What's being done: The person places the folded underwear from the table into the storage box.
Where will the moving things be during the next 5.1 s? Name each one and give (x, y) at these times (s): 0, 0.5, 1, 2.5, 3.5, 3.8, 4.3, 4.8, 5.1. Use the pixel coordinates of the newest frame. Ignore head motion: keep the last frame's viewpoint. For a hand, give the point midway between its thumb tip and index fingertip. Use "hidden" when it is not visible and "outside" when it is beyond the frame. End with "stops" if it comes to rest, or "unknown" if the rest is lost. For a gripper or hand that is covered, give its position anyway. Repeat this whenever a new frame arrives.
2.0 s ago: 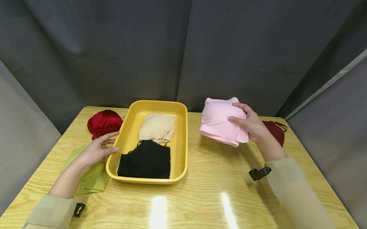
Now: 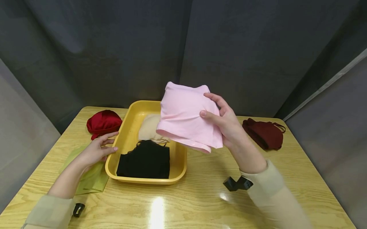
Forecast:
folded pink bra: (189, 116) (172, 124) (161, 131) (147, 154) (148, 158) stops
right hand: (207, 105) (190, 112) (178, 120) (159, 145) (157, 150) (156, 151) (158, 150) (161, 147) (162, 146)

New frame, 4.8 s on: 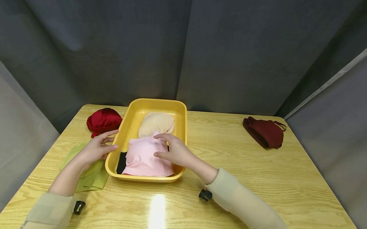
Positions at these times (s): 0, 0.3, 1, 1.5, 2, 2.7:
right hand: (161, 145) (162, 144) (173, 138) (190, 131) (212, 122) (242, 114)

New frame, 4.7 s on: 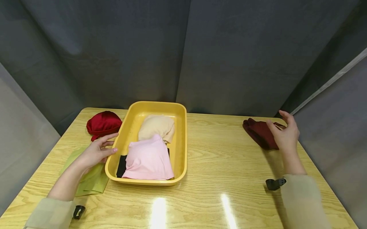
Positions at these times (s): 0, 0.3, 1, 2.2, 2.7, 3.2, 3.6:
right hand: (276, 116) (278, 118) (276, 124) (275, 129) stops

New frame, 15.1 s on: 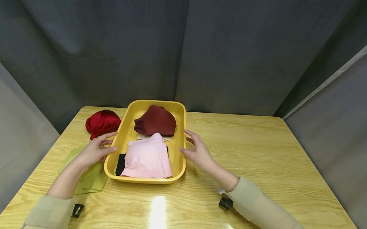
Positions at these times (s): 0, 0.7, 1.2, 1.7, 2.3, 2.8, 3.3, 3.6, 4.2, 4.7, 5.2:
folded lime green bra: (90, 176) (90, 176) (90, 176) (90, 176) (90, 176) (90, 176) (90, 176) (90, 176) (85, 168) (85, 167) (87, 164)
left hand: (125, 139) (125, 139) (125, 139) (123, 137) (108, 139) (97, 141) (95, 147) (93, 148) (95, 150) (95, 147) (93, 143)

